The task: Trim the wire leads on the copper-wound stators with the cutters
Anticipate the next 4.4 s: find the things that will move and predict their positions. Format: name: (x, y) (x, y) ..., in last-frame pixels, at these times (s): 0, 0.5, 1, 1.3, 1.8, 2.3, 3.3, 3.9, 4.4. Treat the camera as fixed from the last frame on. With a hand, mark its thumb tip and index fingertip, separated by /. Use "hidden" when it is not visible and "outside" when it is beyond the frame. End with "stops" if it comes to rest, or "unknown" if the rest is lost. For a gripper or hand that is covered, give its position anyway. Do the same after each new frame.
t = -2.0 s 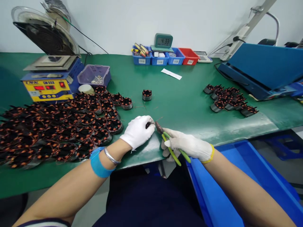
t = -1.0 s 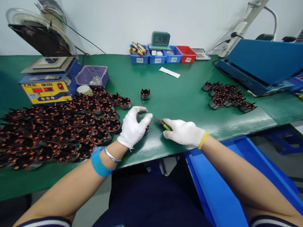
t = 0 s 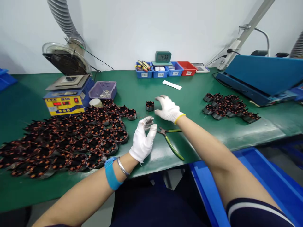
green-handled wire cutters: (170, 137) (170, 137) (189, 132) (191, 131) stops
copper-wound stator: (150, 106) (156, 137) (158, 147) (161, 148) (164, 148) (165, 150) (162, 146) stops
left hand: (155, 126)/(151, 118) (157, 130)/(145, 115) (166, 157)/(160, 130) (159, 170)/(165, 131) (167, 157)/(167, 134) (169, 153)/(163, 144) (172, 154)/(164, 131) (168, 157)/(163, 126) (168, 158)/(165, 127)
right hand: (157, 112)/(157, 100) (157, 140)/(154, 132) (189, 143)/(187, 137) (174, 158)/(168, 140) (172, 157)/(169, 146) (168, 162)/(171, 161) (178, 137)/(178, 141) (165, 140)/(168, 140) (171, 154)/(169, 133)

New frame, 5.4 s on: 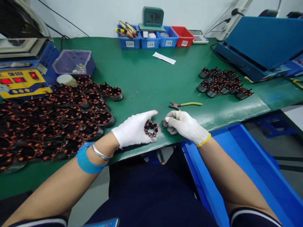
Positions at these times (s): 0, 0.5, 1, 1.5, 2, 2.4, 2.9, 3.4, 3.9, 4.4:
copper-wound stator: (151, 129) (151, 129) (152, 128) (152, 129) (153, 131) (154, 130) (153, 131) (159, 138) (162, 143) (162, 151)
left hand: (156, 139)/(156, 112) (157, 139)/(153, 124) (158, 139)/(152, 125) (159, 131)/(158, 127) (158, 131)/(158, 130) (157, 131)/(157, 131) (159, 139)/(159, 119) (161, 129)/(162, 131) (161, 128)/(158, 143) (159, 157)/(149, 152)
right hand: (162, 121)/(164, 123) (175, 114)/(176, 117) (159, 131)/(157, 129) (164, 130)/(163, 132) (169, 131)/(171, 135) (160, 130)/(162, 130) (154, 131)/(160, 135) (167, 140)/(169, 146) (172, 145)/(175, 154) (173, 150)/(176, 163)

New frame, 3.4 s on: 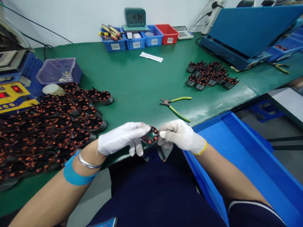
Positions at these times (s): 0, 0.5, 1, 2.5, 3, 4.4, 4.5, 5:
green-handled wire cutters: (174, 105) (174, 105) (174, 105) (174, 105) (171, 106) (155, 126) (149, 122) (153, 119)
copper-wound stator: (150, 136) (153, 140) (154, 148) (141, 126) (141, 122) (132, 120) (132, 125) (128, 126)
left hand: (150, 127)/(153, 129) (148, 126)/(149, 141) (145, 153)/(138, 151) (143, 125)/(142, 124) (143, 120)/(142, 121) (137, 115)/(135, 110) (131, 110)/(127, 102) (103, 97)/(95, 86)
right hand: (158, 137)/(160, 142) (161, 141)/(166, 150) (162, 145)/(168, 157) (180, 121)/(179, 97) (174, 112)/(172, 101) (151, 135)/(147, 129) (149, 131)/(148, 123) (127, 131)/(124, 116)

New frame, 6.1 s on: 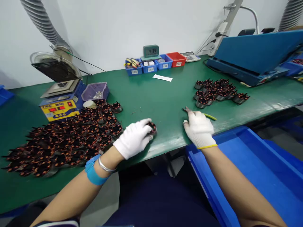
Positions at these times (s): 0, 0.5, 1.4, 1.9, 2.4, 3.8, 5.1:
copper-wound stator: (151, 129) (151, 136) (150, 133) (149, 131) (149, 132) (152, 136) (152, 136)
left hand: (149, 135)/(150, 131) (160, 146)/(146, 118) (154, 138)/(146, 116) (153, 139)/(140, 109) (153, 139)/(140, 108) (157, 138)/(156, 136) (156, 139)/(155, 129)
right hand: (183, 121)/(187, 111) (161, 118)/(155, 113) (160, 122)/(163, 129) (149, 124)/(151, 125) (148, 124)/(150, 125) (160, 136)/(161, 139) (155, 137)/(159, 140)

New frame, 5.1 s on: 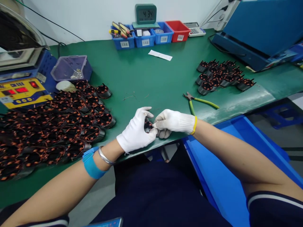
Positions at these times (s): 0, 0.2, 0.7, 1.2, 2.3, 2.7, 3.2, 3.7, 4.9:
green-handled wire cutters: (196, 103) (196, 103) (196, 103) (196, 103) (196, 103) (196, 103) (196, 103) (194, 104) (160, 134)
copper-wound stator: (149, 127) (145, 125) (159, 131) (153, 133) (147, 131) (142, 127) (141, 124) (140, 124) (139, 122)
left hand: (154, 130)/(153, 119) (154, 127)/(148, 111) (155, 147)/(159, 133) (156, 142)/(160, 134) (153, 134)/(155, 119) (146, 129)/(145, 124) (146, 122)/(145, 125) (155, 129)/(146, 114) (144, 120)/(144, 123)
right hand: (152, 129)/(157, 132) (156, 130)/(159, 134) (166, 136)/(169, 144) (162, 140)/(168, 149) (155, 130)/(161, 138) (189, 110)/(193, 102) (192, 117)/(199, 99) (195, 111)/(198, 107) (157, 144)/(150, 133)

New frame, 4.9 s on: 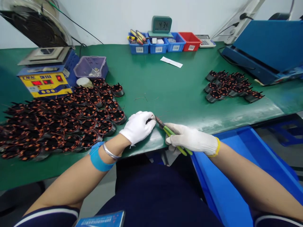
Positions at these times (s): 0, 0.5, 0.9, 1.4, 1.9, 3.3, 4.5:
green-handled wire cutters: (170, 134) (164, 124) (167, 125) (167, 125) (166, 124) (195, 110) (195, 110)
copper-wound stator: (149, 121) (145, 125) (166, 111) (208, 100) stops
copper-wound stator: (118, 117) (129, 117) (137, 118) (148, 118) (144, 119) (155, 127) (155, 123)
left hand: (154, 120)/(153, 123) (141, 104)/(138, 99) (133, 108)/(124, 104) (160, 127)/(150, 110) (149, 123)/(144, 105) (153, 135)/(159, 109) (160, 131)/(150, 97)
right hand: (166, 143)/(159, 133) (159, 132)/(160, 113) (164, 115)/(166, 111) (189, 106)/(192, 108) (159, 121)/(161, 111) (162, 126)/(167, 131) (157, 115)/(157, 115)

